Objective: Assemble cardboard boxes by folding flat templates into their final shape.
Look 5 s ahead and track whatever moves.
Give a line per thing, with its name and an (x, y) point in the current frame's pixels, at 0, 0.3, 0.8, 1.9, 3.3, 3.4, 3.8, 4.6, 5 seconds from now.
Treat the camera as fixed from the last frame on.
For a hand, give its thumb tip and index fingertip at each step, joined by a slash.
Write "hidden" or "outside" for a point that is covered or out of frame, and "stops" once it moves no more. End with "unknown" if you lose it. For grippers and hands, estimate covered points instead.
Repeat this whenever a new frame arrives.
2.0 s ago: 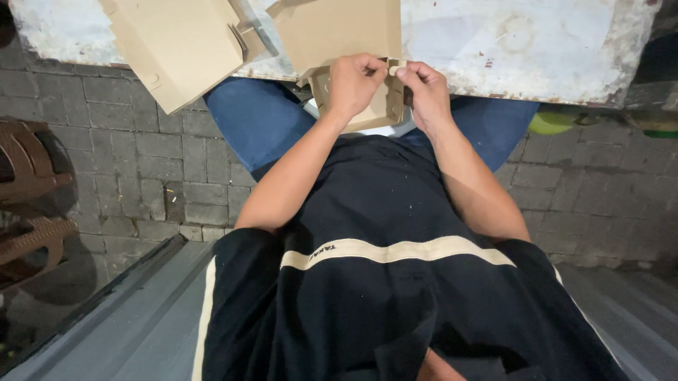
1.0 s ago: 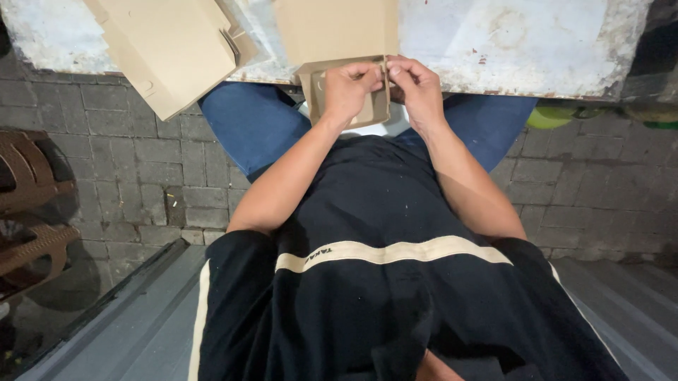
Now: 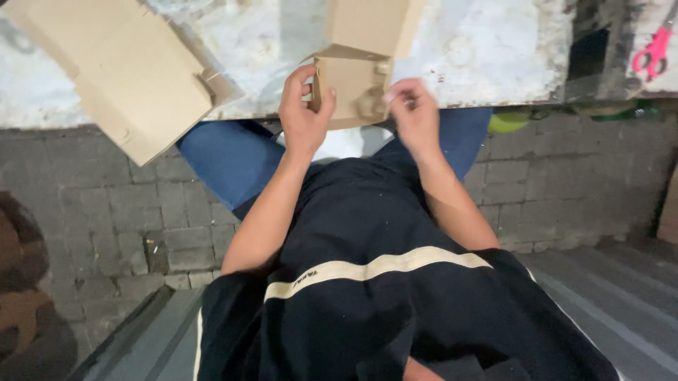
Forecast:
brown cardboard box: (358, 55) (396, 85) (416, 110) (394, 115) (350, 91) (352, 91) (347, 75) (307, 84) (312, 85)
left hand: (330, 90)/(319, 74) (372, 120)/(380, 115) (356, 115)/(357, 111) (370, 122)/(366, 113) (314, 91)/(318, 78) (319, 94)/(326, 86) (317, 81)/(287, 53) (344, 101)/(343, 100) (352, 108)/(348, 106)
right hand: (390, 96)/(396, 88) (396, 93)/(390, 85) (380, 108)/(391, 90) (406, 139)/(409, 129) (392, 78)/(387, 79) (383, 82)/(391, 84) (396, 79)/(402, 58) (365, 101)/(365, 99) (362, 103)/(361, 104)

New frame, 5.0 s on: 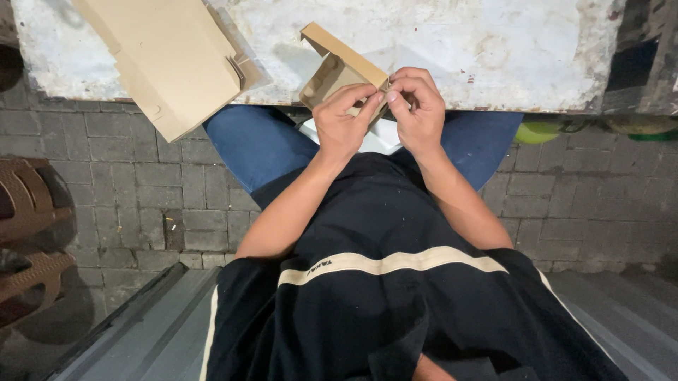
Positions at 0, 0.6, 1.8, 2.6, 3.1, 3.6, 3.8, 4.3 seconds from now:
brown cardboard box: (342, 68) (345, 87) (391, 85) (397, 82) (389, 78) (357, 88) (342, 74) (339, 67)
left hand: (380, 95)/(376, 92) (378, 102)/(384, 92) (362, 96)/(360, 86) (377, 100)/(365, 89) (371, 94)/(363, 79) (350, 92)/(347, 84) (307, 70)/(304, 68) (304, 92)/(297, 82)
right hand: (391, 90)/(389, 91) (388, 95)/(396, 90) (383, 96)/(406, 88) (385, 102)/(401, 97) (379, 102)/(378, 94) (372, 110)/(372, 79) (409, 86)/(422, 69) (375, 95)/(391, 71)

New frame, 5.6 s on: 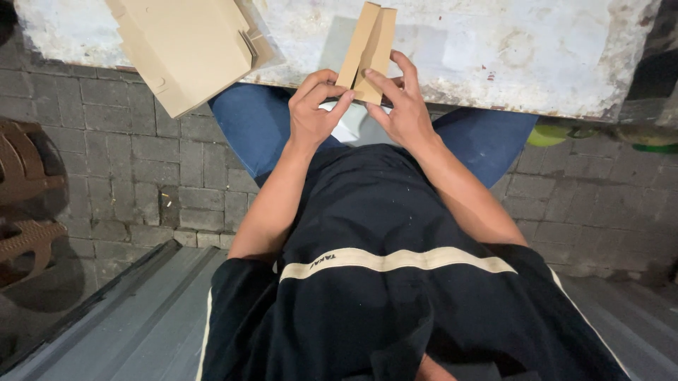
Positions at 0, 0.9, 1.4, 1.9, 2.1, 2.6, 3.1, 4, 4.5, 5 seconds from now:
brown cardboard box template: (183, 44) (183, 44) (183, 44) (183, 44) (183, 44) (183, 44) outside (250, 56) (221, 62) (232, 63)
left hand: (351, 90)/(343, 89) (360, 86)/(345, 48) outside unknown
right hand: (368, 99)/(368, 72) (378, 116)/(407, 59) (415, 75)/(410, 62) (415, 69)/(413, 64) (409, 78)/(406, 71) (388, 72)/(385, 66) (395, 74)/(393, 66) (345, 86)/(348, 84) (327, 105)/(328, 80) (328, 103)/(328, 80)

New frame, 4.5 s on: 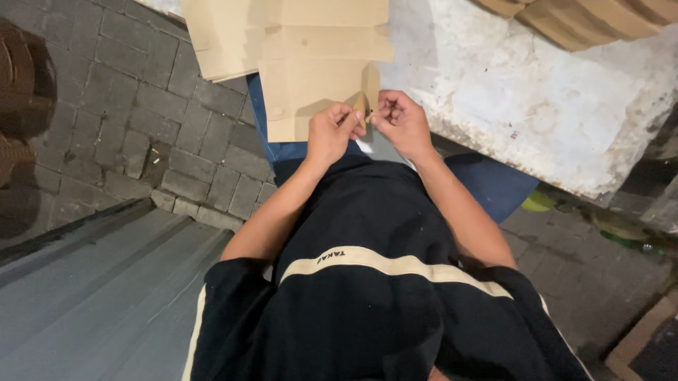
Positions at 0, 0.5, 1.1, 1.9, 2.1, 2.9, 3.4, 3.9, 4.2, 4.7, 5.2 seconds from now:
brown cardboard box template: (321, 55) (331, 59) (329, 60) (359, 72) (376, 62) (398, 49) (381, 47) (392, 44) (389, 47) (384, 63) (407, 76)
left hand: (360, 112)/(359, 116) (364, 125)/(363, 114) (366, 119)/(362, 106) (346, 102)/(333, 85) (340, 113)/(324, 87) (373, 116)/(363, 103) (368, 117)/(358, 107) (370, 116)/(369, 111) (362, 113)/(356, 105) (349, 74)/(350, 76) (409, 61)/(405, 74)
right hand: (370, 118)/(378, 96) (371, 117)/(378, 95) (374, 121)/(377, 107) (410, 111)/(416, 110) (426, 90)/(432, 92) (388, 110)/(388, 111) (379, 119)/(381, 111) (377, 124)/(375, 111) (381, 128)/(388, 95) (407, 66)/(420, 43) (415, 110)/(417, 95)

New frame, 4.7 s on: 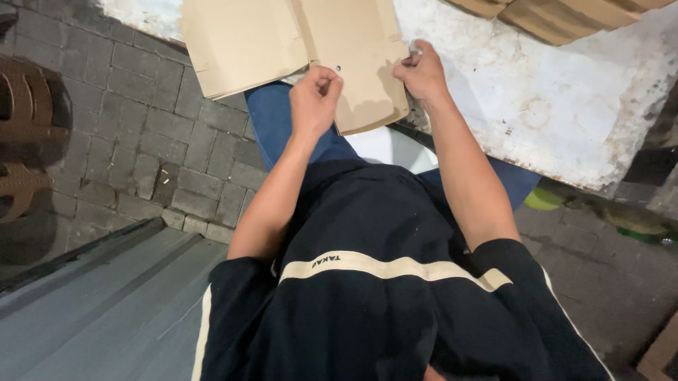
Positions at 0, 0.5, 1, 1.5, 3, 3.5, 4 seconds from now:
brown cardboard box template: (355, 58) (373, 66) (367, 77) (366, 93) (408, 77) (411, 93) (433, 101)
left hand: (338, 81)/(339, 83) (393, 63)/(391, 76) (386, 96)/(387, 105) (393, 103)/(391, 97) (368, 86)/(353, 71) (389, 106)/(396, 106) (396, 116)/(395, 112)
right hand: (395, 70)/(407, 48) (403, 110)/(404, 96) (409, 102)/(410, 108) (405, 102)/(404, 108) (449, 93)/(436, 82) (425, 94)/(415, 107) (425, 105)/(430, 109)

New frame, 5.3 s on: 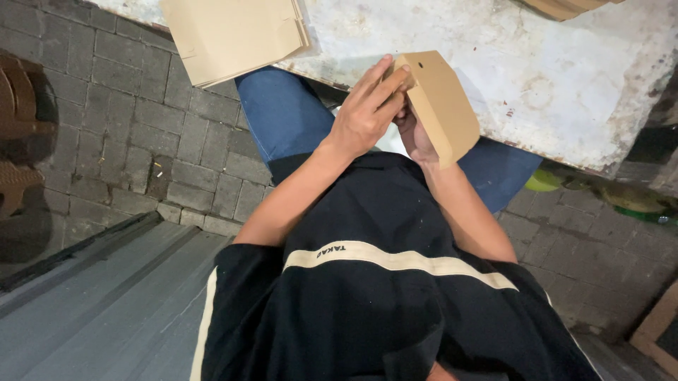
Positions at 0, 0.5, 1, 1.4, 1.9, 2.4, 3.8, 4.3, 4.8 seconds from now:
brown cardboard box template: (436, 104) (400, 83) (414, 79) (418, 59) (377, 63) (371, 70) (408, 90) (416, 94) (425, 83)
left hand: (401, 96)/(398, 95) (353, 76)/(356, 52) (371, 68)/(366, 84) (375, 59)/(360, 32) (404, 90)/(401, 86) (396, 90)/(396, 96) (365, 65)/(357, 52) (394, 88)/(406, 80) (409, 85)/(412, 87)
right hand: (417, 88)/(419, 82) (465, 81)/(482, 65) (453, 78)/(441, 93) (455, 78)/(489, 57) (426, 94)/(420, 90) (421, 93)/(420, 93) (484, 72)/(491, 60) (429, 87)/(428, 84) (423, 90)/(420, 90)

